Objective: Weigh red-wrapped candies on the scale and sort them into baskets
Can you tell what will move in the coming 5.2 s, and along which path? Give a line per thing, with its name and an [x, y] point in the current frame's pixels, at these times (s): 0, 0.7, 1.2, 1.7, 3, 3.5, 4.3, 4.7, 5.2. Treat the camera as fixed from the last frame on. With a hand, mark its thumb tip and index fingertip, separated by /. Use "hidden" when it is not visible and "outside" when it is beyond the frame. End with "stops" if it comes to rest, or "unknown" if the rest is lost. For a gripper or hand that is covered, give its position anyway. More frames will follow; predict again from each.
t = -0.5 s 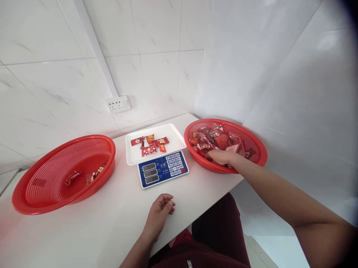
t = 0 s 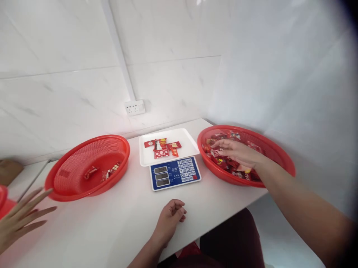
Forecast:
red plastic basket: hidden outside outside [37, 194] [94, 173] stops
small red candy: [214, 147] [147, 155] stops
small orange-red candy: [175, 152] [175, 152] [175, 152] [175, 152] [172, 153] [144, 167] [82, 201] stops
red rectangular candy packet: [175, 145] [175, 145] [175, 145] [175, 145] [170, 146] [170, 139] [96, 173] stops
red packet with white circle: [149, 144] [149, 144] [149, 144] [149, 144] [149, 144] [149, 144] [145, 147] [148, 145] [142, 150]
left hand: [185, 208]/[184, 206] [185, 210]/[184, 208] [186, 213]/[185, 209] [81, 192]/[66, 186] [125, 195]/[127, 187] [121, 204]/[124, 199] [119, 199]/[120, 190] [120, 199]/[122, 191] [121, 199]/[123, 190]
right hand: [215, 150]/[212, 145] [158, 143]/[154, 141] [204, 185]/[201, 184] [201, 197]/[197, 196] [170, 153]/[167, 144] [172, 140]/[171, 140] [148, 152]/[143, 150] [148, 148]/[147, 145] [142, 157]/[135, 148]

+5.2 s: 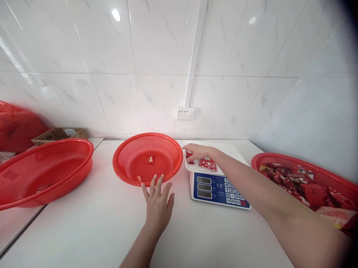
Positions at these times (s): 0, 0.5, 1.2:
red packet with white circle: [189, 152] [191, 147] [145, 177]
red and white patterned packet: [208, 164] [208, 164] [207, 155]
right hand: [188, 159]/[181, 148] [188, 152]/[183, 148] [207, 161]/[203, 155]

